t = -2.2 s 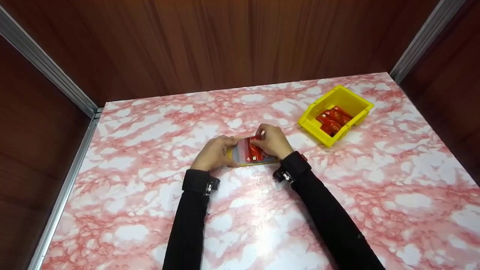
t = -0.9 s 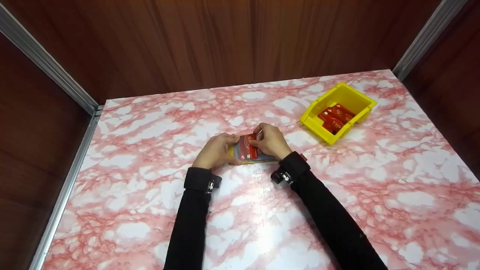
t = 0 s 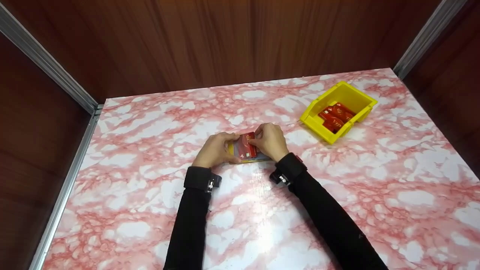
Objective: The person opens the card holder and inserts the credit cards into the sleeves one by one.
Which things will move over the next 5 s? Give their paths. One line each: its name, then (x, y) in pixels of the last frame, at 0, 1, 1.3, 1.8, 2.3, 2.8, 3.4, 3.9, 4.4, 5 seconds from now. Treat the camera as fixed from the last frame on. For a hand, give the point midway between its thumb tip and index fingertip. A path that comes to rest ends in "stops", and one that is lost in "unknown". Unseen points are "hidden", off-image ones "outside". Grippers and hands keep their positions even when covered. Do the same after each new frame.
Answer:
red VIP card: (337, 113) (337, 113) (337, 113) (337, 113) (337, 113) (334, 112) (329, 111) (328, 111) (333, 105) (352, 105)
right hand: (256, 136) (253, 141) (256, 141) (267, 142) (273, 140) (305, 105) (332, 107) (332, 114) (344, 91) (361, 92)

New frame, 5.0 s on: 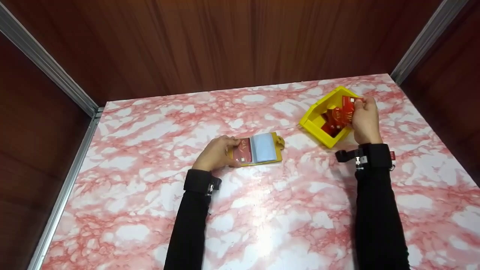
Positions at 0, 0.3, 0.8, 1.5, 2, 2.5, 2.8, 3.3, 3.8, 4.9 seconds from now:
red VIP card: (350, 109) (352, 109) (325, 111) (256, 143) (246, 141) (241, 142) (242, 143) (247, 147) (249, 148) (258, 147)
left hand: (245, 151) (245, 150) (238, 123) (252, 130) (244, 129) (239, 130) (240, 132) (246, 134) (249, 135) (255, 136)
right hand: (359, 97) (362, 96) (334, 98) (261, 127) (262, 130) (271, 142) (271, 146) stops

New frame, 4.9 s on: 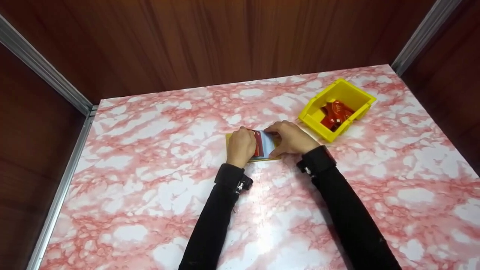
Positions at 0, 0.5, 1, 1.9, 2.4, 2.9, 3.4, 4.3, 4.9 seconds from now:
left hand: (253, 132) (258, 135) (258, 135) (258, 138) (260, 141) (261, 141) (246, 147) stops

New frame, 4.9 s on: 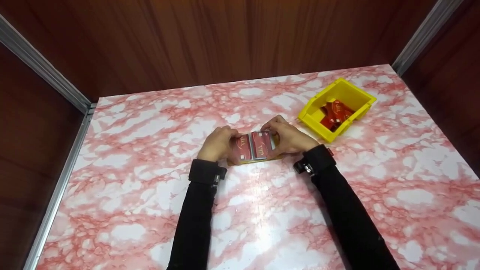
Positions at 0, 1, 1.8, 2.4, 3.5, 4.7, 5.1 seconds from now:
right hand: (268, 143) (263, 143) (268, 125) (267, 124) (249, 139) (333, 101) (329, 108)

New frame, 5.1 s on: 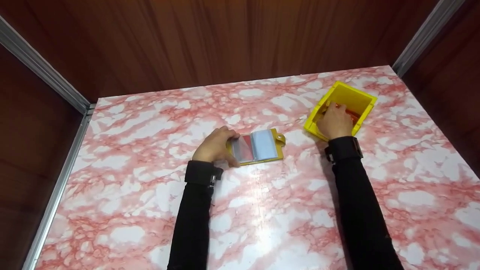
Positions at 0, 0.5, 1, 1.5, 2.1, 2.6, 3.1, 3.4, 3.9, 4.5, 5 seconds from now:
red VIP card: hidden hidden hidden hidden hidden (333, 105) (332, 108) (334, 109) (337, 108) (336, 106) (312, 111)
right hand: (330, 109) (338, 109) (334, 113) (333, 116) (339, 103) (337, 100) (344, 94) (346, 93) (349, 93) (347, 91) (322, 95)

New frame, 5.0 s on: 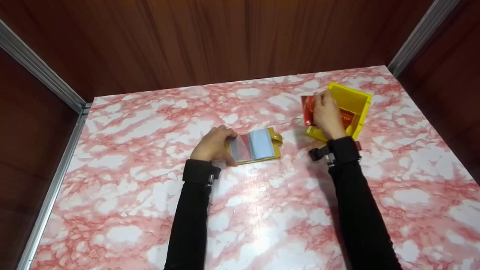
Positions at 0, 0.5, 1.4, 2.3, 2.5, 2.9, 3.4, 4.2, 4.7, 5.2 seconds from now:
red VIP card: (309, 110) (277, 126) (256, 141) (256, 143) (255, 143) (252, 145) (250, 146) (241, 147) stops
right hand: (319, 94) (287, 111) (262, 127) (261, 131) (260, 131) (258, 133) (255, 135) (247, 135) (243, 136) (243, 138)

